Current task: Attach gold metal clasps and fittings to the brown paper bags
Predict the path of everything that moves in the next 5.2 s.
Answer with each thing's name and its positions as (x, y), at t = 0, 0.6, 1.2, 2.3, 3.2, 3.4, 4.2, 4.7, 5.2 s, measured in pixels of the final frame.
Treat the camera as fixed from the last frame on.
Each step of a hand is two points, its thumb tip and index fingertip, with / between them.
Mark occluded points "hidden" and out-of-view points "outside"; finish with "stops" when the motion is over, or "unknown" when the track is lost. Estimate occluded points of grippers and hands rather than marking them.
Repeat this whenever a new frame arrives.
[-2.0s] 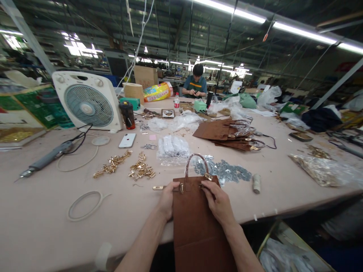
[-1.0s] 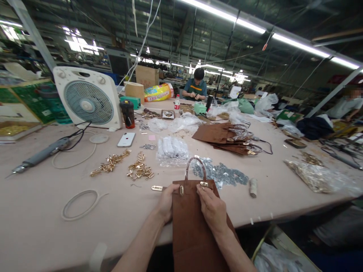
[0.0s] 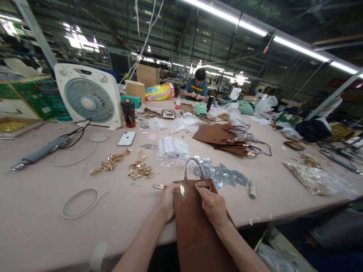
brown bag panel with handle and gold clasps: (200, 229) (201, 227) (202, 228) (202, 233) (202, 232) (202, 234) (211, 236) outside (227, 266)
left hand: (182, 186)/(190, 186) (183, 186)/(190, 186) (182, 187)/(188, 185) (190, 195)/(187, 188) (191, 195)/(189, 192) (191, 195)/(188, 190) (192, 198)/(191, 195) outside/(265, 241) (194, 206)/(211, 222)
right hand: (204, 192)/(196, 185) (200, 194)/(195, 189) (204, 207)/(193, 190) (209, 207)/(207, 191) (212, 198)/(211, 187) (214, 197)/(210, 187) (215, 215)/(219, 194) outside/(294, 241) (262, 236)/(248, 217)

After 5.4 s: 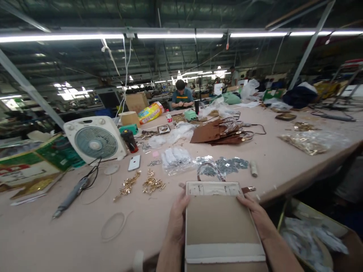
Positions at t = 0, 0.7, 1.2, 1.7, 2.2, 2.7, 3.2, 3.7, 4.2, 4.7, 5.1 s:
brown bag panel with handle and gold clasps: (220, 229) (204, 225) (204, 212) (201, 209) (205, 218) (205, 219) (206, 221) (203, 226) stops
small silver backing plate: hidden hidden hidden hidden hidden (224, 177) (219, 179) (194, 192) (194, 192) stops
left hand: (188, 195)/(191, 190) (179, 197)/(167, 188) (203, 194)/(199, 189) (200, 191)/(197, 188) (201, 195)/(194, 187) (205, 196)/(208, 188) (206, 198)/(201, 187) (203, 195)/(198, 187) (199, 196)/(197, 186) (195, 187)/(194, 187) (197, 187)/(194, 188)
right hand: (236, 194)/(231, 190) (217, 188)/(217, 187) (218, 186)/(218, 184) (222, 167)/(220, 165) (214, 167)/(215, 166) (225, 175)/(226, 174) (221, 181)/(221, 179) (198, 189)/(197, 190) (196, 190)/(197, 192) (198, 192)/(197, 194) (201, 196)/(197, 199)

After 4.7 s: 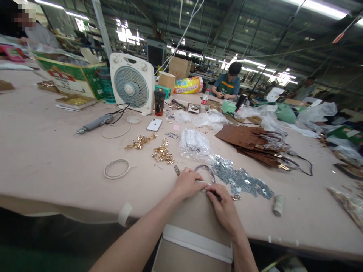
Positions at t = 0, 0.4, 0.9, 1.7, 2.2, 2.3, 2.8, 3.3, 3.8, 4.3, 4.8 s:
brown bag panel with handle and gold clasps: (196, 225) (196, 225) (196, 225) (204, 222) (206, 212) (205, 212) (206, 213) (206, 214) (208, 223) (205, 221) (205, 220)
small silver backing plate: hidden hidden hidden hidden hidden hidden hidden (249, 191) (264, 196) (248, 198) (242, 193)
left hand: (207, 184)/(204, 182) (208, 185)/(204, 184) (207, 184)/(205, 184) (206, 180)/(205, 181) (207, 178)/(205, 180) (207, 178)/(205, 180) (206, 178)/(204, 180) (206, 178)/(204, 180) (208, 179)/(208, 176) (232, 208)/(227, 195) (232, 205)/(226, 198)
right hand: (209, 192)/(207, 192) (211, 198)/(205, 197) (210, 197)/(205, 195) (210, 190)/(208, 190) (262, 184)/(255, 182) (265, 186)/(259, 185) (248, 192)/(240, 187) (251, 191)/(250, 192) (264, 196)/(261, 193) (252, 200)/(251, 197) (244, 196)/(243, 193)

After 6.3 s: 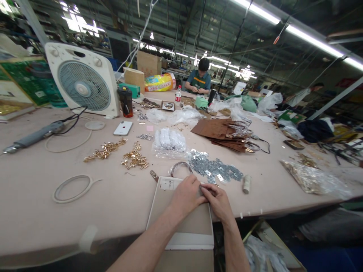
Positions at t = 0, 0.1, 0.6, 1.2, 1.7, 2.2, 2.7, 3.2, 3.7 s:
right hand: (203, 189)/(201, 187) (203, 188)/(201, 186) (224, 181)/(221, 179) (214, 181)/(215, 179) (224, 174)/(224, 176) (235, 180)/(233, 178) (226, 178)/(226, 178) (223, 180)/(221, 177) (225, 183)/(221, 180)

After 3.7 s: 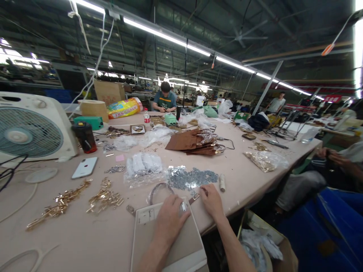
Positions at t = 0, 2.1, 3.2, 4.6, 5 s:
brown bag panel with handle and gold clasps: (168, 243) (166, 260) (162, 264) (167, 253) (169, 253)
small silver backing plate: (201, 190) (206, 180) (144, 220) (147, 216) (147, 216)
left hand: (186, 212)/(185, 204) (145, 227)/(143, 224) (151, 231)/(142, 217) (146, 223)/(143, 208) (161, 222)/(166, 210)
right hand: (203, 190)/(199, 189) (204, 184)/(206, 179) (142, 223)/(141, 222) unknown

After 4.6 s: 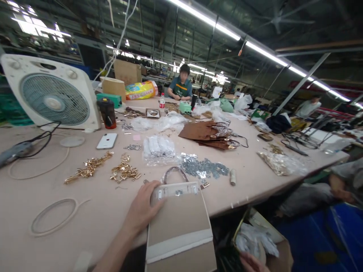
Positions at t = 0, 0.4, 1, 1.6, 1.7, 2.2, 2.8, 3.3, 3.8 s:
brown bag panel with handle and gold clasps: (179, 225) (184, 226) (182, 218) (184, 218) (185, 217) (185, 218) (184, 218) stops
short beige cylindrical tool: (233, 177) (233, 177) (233, 177) (238, 179) (238, 181) (207, 191) (204, 192) (200, 181) (205, 188)
left hand: (162, 197)/(160, 184) (177, 199)/(183, 190) (202, 201)/(203, 187) (198, 201)/(202, 193) (199, 201)/(202, 194) (200, 198)/(201, 194) (200, 198)/(200, 195) (198, 195)/(200, 184) (202, 197)/(198, 182)

